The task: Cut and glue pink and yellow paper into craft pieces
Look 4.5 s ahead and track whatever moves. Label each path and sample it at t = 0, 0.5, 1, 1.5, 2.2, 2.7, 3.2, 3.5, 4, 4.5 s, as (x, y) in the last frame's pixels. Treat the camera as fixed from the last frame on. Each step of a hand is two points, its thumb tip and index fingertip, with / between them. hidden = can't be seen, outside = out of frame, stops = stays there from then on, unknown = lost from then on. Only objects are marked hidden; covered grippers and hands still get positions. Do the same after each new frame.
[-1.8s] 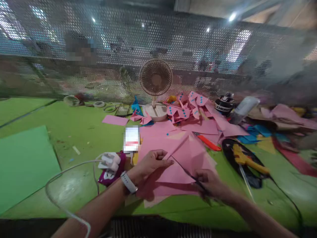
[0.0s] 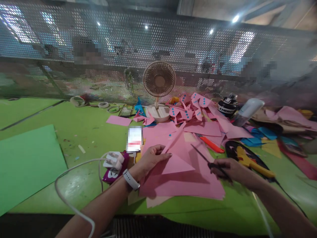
black-handled scissors: (209, 163) (204, 154) (199, 145) stops
folded pink paper piece: (173, 157) (174, 161) (175, 166) (178, 175) (180, 169) (180, 169) (178, 168) (179, 168) (178, 168) (176, 167)
left hand: (172, 155)/(170, 152) (172, 154)/(172, 156) (174, 158)/(173, 162) (173, 167)/(174, 166) (179, 178)/(180, 163) (179, 179)/(180, 163) (177, 177)/(176, 161) (176, 178)/(177, 160) (177, 178)/(176, 159) (177, 177)/(175, 158)

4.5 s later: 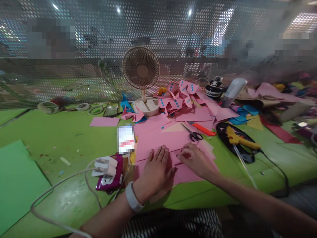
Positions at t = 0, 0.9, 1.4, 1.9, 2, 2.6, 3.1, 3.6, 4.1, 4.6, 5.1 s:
left hand: (175, 168)/(170, 150) (179, 177)/(174, 152) (179, 178)/(176, 153) unknown
right hand: (180, 155)/(181, 158) (177, 150)/(180, 156) (177, 151)/(180, 155) (177, 151)/(180, 155) (177, 151)/(180, 155) (177, 151)/(180, 155) (177, 151)/(180, 154) (177, 150)/(180, 154) (178, 152)/(178, 151) (179, 185)/(174, 158) (188, 187)/(181, 158)

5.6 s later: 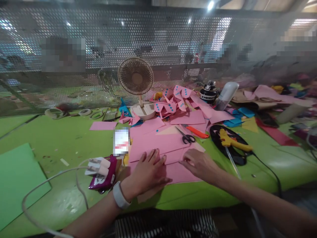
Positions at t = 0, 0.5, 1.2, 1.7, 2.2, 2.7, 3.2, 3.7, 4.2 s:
folded pink paper piece: (170, 159) (170, 157) (170, 158) (167, 159) (163, 163) (162, 164) (162, 163) (161, 163) (160, 162)
left hand: (169, 182)/(166, 158) (168, 165)/(166, 152) (168, 165)/(163, 171) (161, 156)/(156, 168) (162, 187)/(160, 152) (161, 189)/(160, 153) (161, 189)/(160, 153) (157, 173)/(160, 154) (159, 171)/(160, 154)
right hand: (181, 161)/(184, 161) (172, 162)/(181, 165) (172, 162)/(181, 165) (170, 162)/(181, 164) (172, 175)/(184, 177) (169, 180)/(181, 182) (166, 181)/(181, 184) (169, 169)/(168, 166) (161, 163)/(165, 166)

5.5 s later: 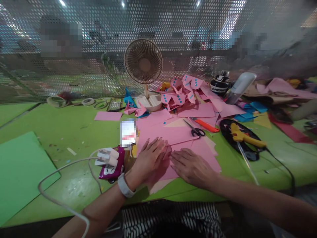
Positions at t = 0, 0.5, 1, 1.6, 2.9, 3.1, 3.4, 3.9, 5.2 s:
folded pink paper piece: (169, 153) (172, 152) (174, 152) (174, 151) stops
left hand: (163, 154)/(169, 144) (174, 174)/(172, 155) (172, 179)/(174, 156) (162, 161)/(172, 154) (169, 170)/(172, 153) (171, 172)/(172, 155) (171, 172)/(172, 155) (170, 171)/(172, 153) (171, 174)/(173, 156)
right hand: (176, 167)/(170, 159) (183, 161)/(177, 152) (184, 163)/(178, 153) (184, 163)/(177, 153) (184, 162)/(178, 152) (184, 162)/(178, 152) (184, 162)/(178, 153) (184, 163)/(177, 153) (181, 156)/(176, 151)

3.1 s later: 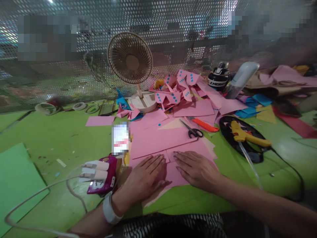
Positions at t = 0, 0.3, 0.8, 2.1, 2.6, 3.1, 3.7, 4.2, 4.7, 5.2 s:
folded pink paper piece: (169, 155) (168, 155) (168, 154) (167, 156) (166, 156) (164, 157) stops
left hand: (165, 183)/(167, 162) (166, 183)/(167, 163) (165, 182)/(167, 161) (166, 186)/(168, 164) (167, 186)/(168, 165) (167, 187)/(168, 166) (162, 189)/(164, 167) (155, 191)/(158, 170) (153, 192)/(157, 171) (156, 176)/(159, 162)
right hand: (180, 170)/(173, 159) (180, 170)/(173, 159) (180, 170)/(173, 159) (176, 164)/(171, 158) (167, 166)/(174, 168) (172, 166)/(173, 170) (169, 166)/(173, 170) (172, 165)/(174, 169) (170, 165)/(174, 169) (178, 162)/(175, 155)

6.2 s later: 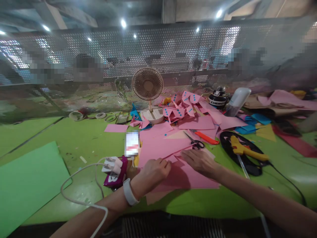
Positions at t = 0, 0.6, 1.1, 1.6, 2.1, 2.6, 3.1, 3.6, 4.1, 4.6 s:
folded pink paper piece: (174, 159) (178, 164) (180, 167) (181, 166) (182, 167) (182, 165) (183, 164) (183, 164) (182, 166) (181, 166)
left hand: (167, 169)/(169, 167) (181, 170)/(181, 163) (177, 169)/(182, 158) (181, 174)/(186, 159) unknown
right hand: (189, 159)/(180, 156) (191, 163)/(185, 163) (187, 156)/(187, 159) (187, 156)/(188, 158) (188, 155)/(189, 159) (188, 156)/(188, 155) (188, 155)/(188, 156) (187, 155)/(187, 154) stops

